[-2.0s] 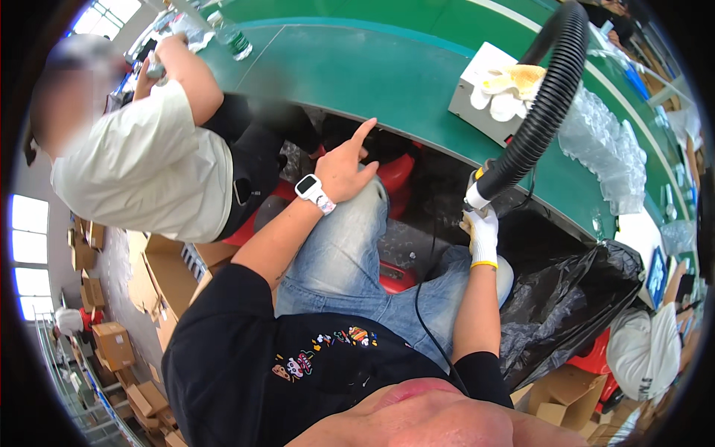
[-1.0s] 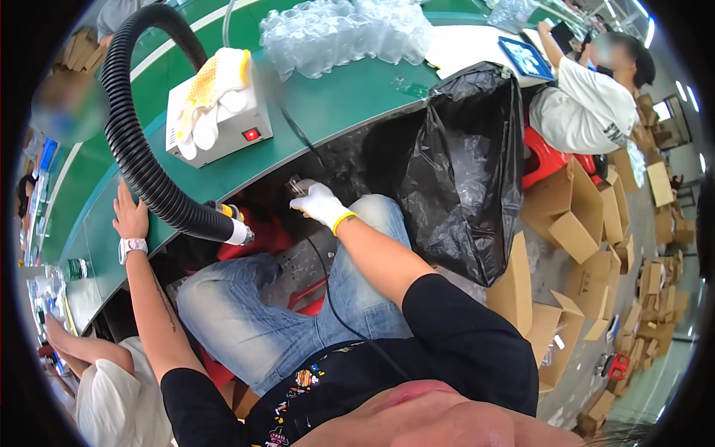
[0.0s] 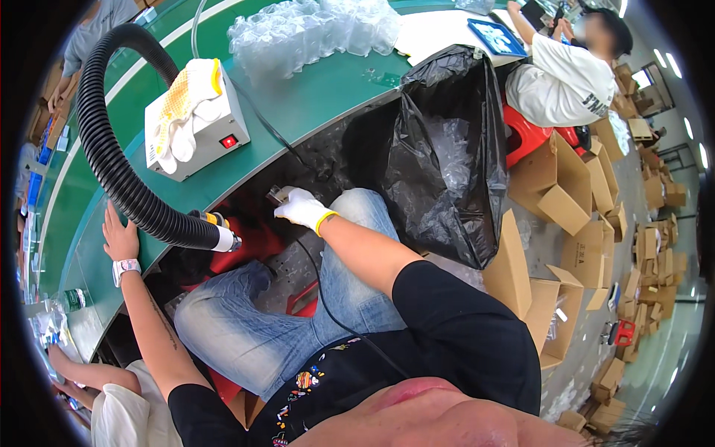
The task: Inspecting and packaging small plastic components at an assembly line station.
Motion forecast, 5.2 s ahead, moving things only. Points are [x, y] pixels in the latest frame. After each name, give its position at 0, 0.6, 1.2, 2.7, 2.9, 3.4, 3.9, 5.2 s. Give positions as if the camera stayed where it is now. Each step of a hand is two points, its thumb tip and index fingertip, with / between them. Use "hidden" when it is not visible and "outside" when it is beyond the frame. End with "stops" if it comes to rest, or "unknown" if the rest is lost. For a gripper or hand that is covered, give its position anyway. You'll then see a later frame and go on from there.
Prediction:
clear plastic handle cover: [277, 196] [275, 196] [336, 189] [327, 60] stops
left hand: [132, 215]/[112, 202] [132, 214]/[112, 202] [127, 201]/[106, 200] [128, 203]/[110, 203] unknown
right hand: [277, 212]/[280, 200] [275, 214]/[277, 201] [319, 204]/[322, 188] [304, 70]/[317, 65] stops

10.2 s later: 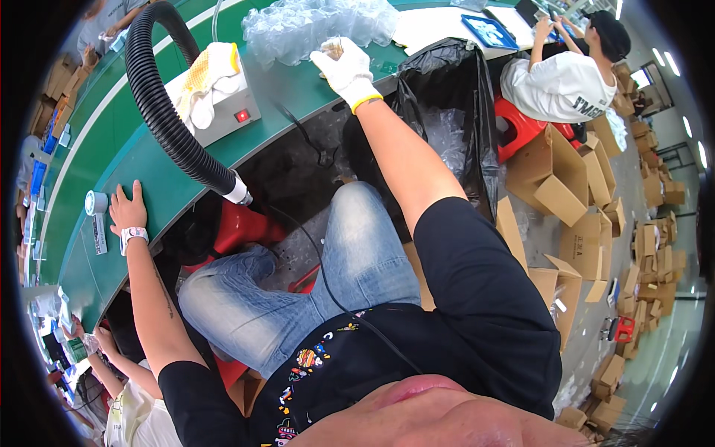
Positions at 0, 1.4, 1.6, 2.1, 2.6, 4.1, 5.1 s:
light blue handheld fan: [97, 217] [97, 217] [97, 217] [99, 209] [211, 281] [203, 224] [211, 239]
clear plastic handle cover: [333, 48] [332, 48] [340, 52] [343, 56] [302, 214] [270, 202] [279, 255]
right hand: [310, 56]/[324, 49] [313, 56]/[325, 48] [319, 57]/[332, 44] [327, 49]/[337, 40] [295, 220]/[287, 190] [265, 217]/[260, 185] [281, 278]/[264, 243]

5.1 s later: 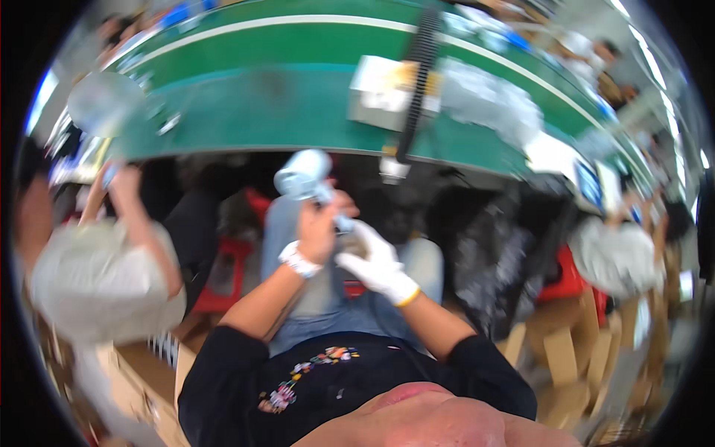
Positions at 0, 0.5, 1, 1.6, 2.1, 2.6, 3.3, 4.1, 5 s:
light blue handheld fan: [316, 188] [303, 201] [301, 200] [319, 195] [316, 197] [309, 193] [313, 195] [316, 196] [332, 210]
clear plastic handle cover: [353, 242] [347, 246] [335, 247] [347, 257] [348, 263] [340, 256] [343, 262] [349, 241] [344, 247]
left hand: [334, 199]/[328, 182] [326, 206]/[320, 187] [317, 204]/[313, 187] [341, 208]/[332, 198] [337, 207]/[327, 189] [330, 202]/[320, 188] [336, 204]/[324, 195] [323, 201]/[330, 184] [340, 220]/[317, 168]
right hand: [342, 260]/[348, 225] [338, 261]/[342, 227] [332, 265]/[338, 230] [335, 263]/[337, 238] [338, 254]/[336, 239] [333, 253]/[333, 233] [332, 255]/[338, 229] [363, 216]/[349, 205] [371, 219]/[340, 219]

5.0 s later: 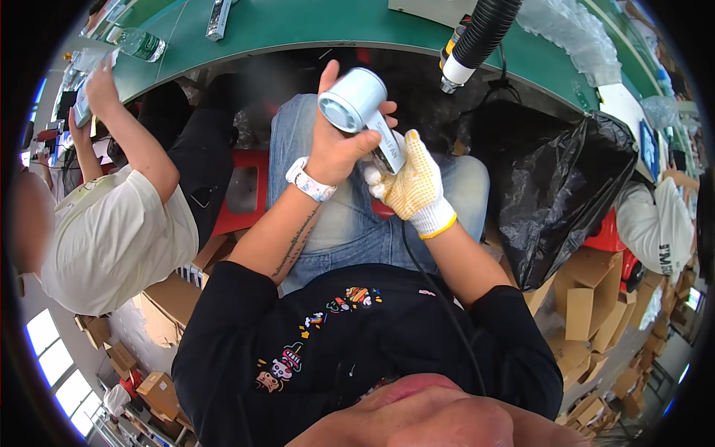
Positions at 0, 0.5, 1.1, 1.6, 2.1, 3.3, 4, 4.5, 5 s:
light blue handheld fan: [365, 118] [342, 115] [355, 133] [391, 237] [425, 233] outside outside outside hidden
clear plastic handle cover: [380, 164] [359, 156] [389, 139] [413, 228] [432, 225] hidden hidden hidden hidden
clear plastic handle cover: hidden hidden hidden hidden hidden hidden [619, 108] [416, 104] [413, 112]
small clear plastic bag: hidden hidden hidden hidden hidden hidden [619, 108] [418, 109] [556, 143]
left hand: [376, 136]/[345, 66] [318, 111]/[344, 72] [309, 113]/[331, 90] [374, 255]/[389, 220] [397, 254]/[421, 239] outside outside [402, 90]/[416, 84] [404, 95]/[425, 101]
right hand: [415, 132]/[375, 129] [407, 145]/[359, 143] [398, 174]/[412, 126] [407, 239]/[393, 215] [422, 235]/[417, 217] [601, 83]/[624, 89] [616, 101]/[635, 122] [400, 119]/[412, 97] [560, 154]/[546, 153]

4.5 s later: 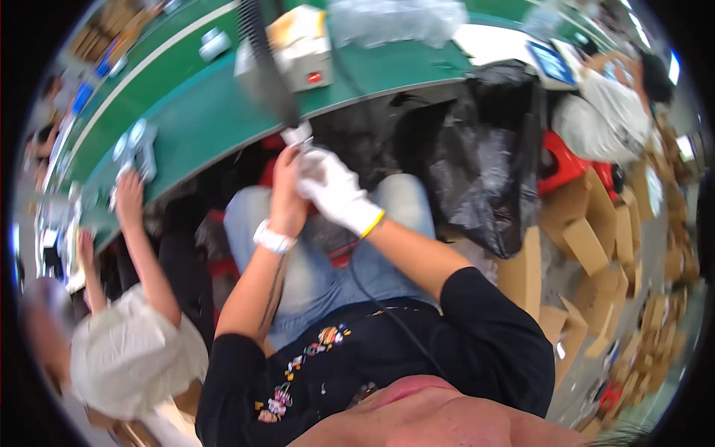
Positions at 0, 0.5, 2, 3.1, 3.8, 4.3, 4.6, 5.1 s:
light blue handheld fan: [144, 148] [144, 148] [268, 150] [289, 167] [300, 195] [339, 263] [282, 218] [183, 56]
clear plastic handle cover: [309, 165] [311, 172] [327, 186] [313, 183] [326, 186] [356, 252] [311, 209] [186, 46]
small clear plastic bag: [313, 168] [435, 124] hidden hidden hidden hidden hidden hidden
left hand: [291, 162]/[304, 149] [297, 163]/[317, 158] [272, 152]/[267, 134] [283, 166]/[268, 151] [302, 193]/[294, 178] [351, 270]/[338, 263] [273, 227]/[255, 211] [196, 58]/[180, 50]
right hand: [304, 183]/[304, 161] [443, 131]/[432, 138] [326, 206]/[329, 165] [348, 151]/[315, 161] [339, 210]/[327, 167] [360, 262]/[354, 250] [351, 190]/[344, 173] [365, 22]/[373, 9]

